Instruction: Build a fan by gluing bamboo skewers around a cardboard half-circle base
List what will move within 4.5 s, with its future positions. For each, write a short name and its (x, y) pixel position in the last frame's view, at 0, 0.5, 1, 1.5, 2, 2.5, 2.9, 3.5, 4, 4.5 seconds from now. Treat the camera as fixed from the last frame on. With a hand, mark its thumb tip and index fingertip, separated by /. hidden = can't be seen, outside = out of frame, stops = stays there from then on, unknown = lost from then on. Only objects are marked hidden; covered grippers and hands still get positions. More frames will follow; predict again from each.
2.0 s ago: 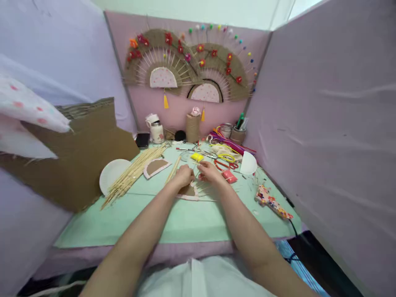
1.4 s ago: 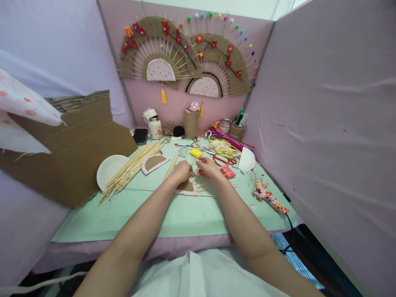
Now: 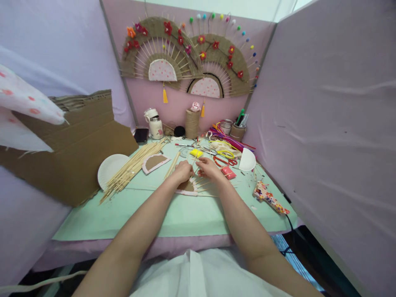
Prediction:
left hand: (192, 173)/(192, 173) (192, 173)/(192, 173) (191, 173)/(192, 174) (192, 173)/(192, 173) (195, 171)/(192, 172) (192, 172)/(192, 173) (190, 164)/(189, 165) (188, 164)/(187, 165) (192, 166)/(188, 168) (192, 166)/(189, 167)
right hand: (195, 162)/(197, 158) (196, 162)/(197, 158) (195, 162)/(197, 158) (196, 161)/(198, 158) (195, 162)/(198, 158) (196, 162)/(198, 159) (196, 162)/(198, 159) (196, 162)/(199, 158) (208, 155)/(210, 149) (262, 192)/(266, 185)

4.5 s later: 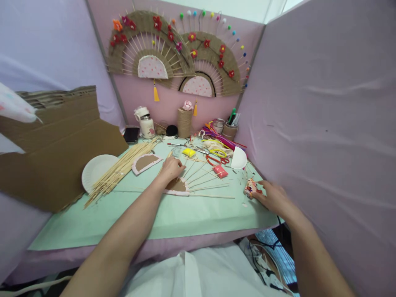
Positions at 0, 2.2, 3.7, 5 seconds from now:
floral-patterned hot glue gun: (255, 191) (190, 175) stops
right hand: (252, 190)/(256, 183) (186, 179)/(192, 182) (180, 177)/(191, 183) (181, 174)/(191, 179)

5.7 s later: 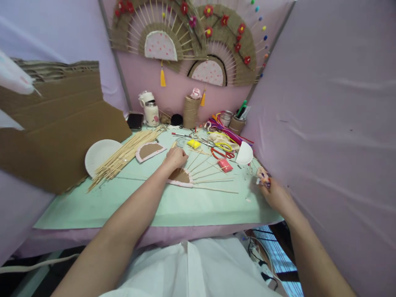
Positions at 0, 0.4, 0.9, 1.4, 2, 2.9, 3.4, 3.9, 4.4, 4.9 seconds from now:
left hand: (186, 156)/(185, 158) (186, 157)/(185, 159) (185, 156)/(184, 158) (186, 157)/(185, 159) (187, 156)/(184, 159) (178, 185)/(183, 185) stops
right hand: (260, 183)/(263, 184) (261, 188)/(268, 186) (200, 147)/(203, 142) (196, 144)/(197, 137) (187, 160)/(187, 158) (183, 164)/(186, 160) stops

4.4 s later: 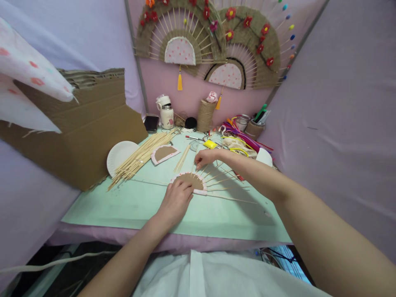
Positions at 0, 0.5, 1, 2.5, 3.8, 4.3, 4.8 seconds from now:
left hand: (191, 193)/(195, 191) (192, 193)/(195, 191) (191, 193)/(195, 191) (192, 157)/(194, 156) stops
right hand: (196, 171)/(200, 167) (197, 170)/(200, 166) (197, 169)/(201, 165) (198, 171)/(200, 165) (196, 170)/(199, 165) (195, 171)/(200, 166) (198, 160)/(198, 156)

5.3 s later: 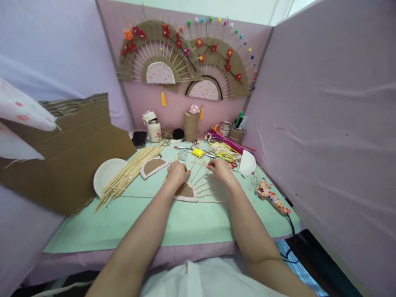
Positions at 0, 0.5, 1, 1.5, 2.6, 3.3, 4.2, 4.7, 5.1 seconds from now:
left hand: (189, 170)/(186, 172) (189, 171)/(187, 173) (188, 171)/(187, 173) (188, 171)/(187, 173) (188, 171)/(186, 172) (187, 177)/(185, 176) stops
right hand: (209, 167)/(208, 168) (220, 157)/(217, 159) (224, 153)/(221, 157) (203, 168)/(201, 167) unknown

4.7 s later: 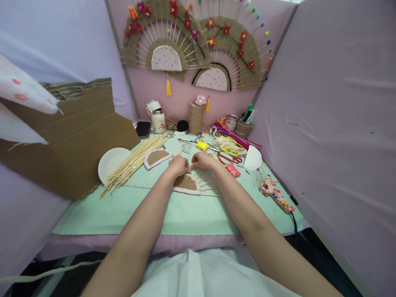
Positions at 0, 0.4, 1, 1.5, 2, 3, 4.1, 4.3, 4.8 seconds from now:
right hand: (190, 168)/(192, 163) (190, 168)/(192, 163) (192, 166)/(192, 163) (207, 158)/(207, 157) (201, 158)/(205, 155) (202, 160)/(205, 154) unknown

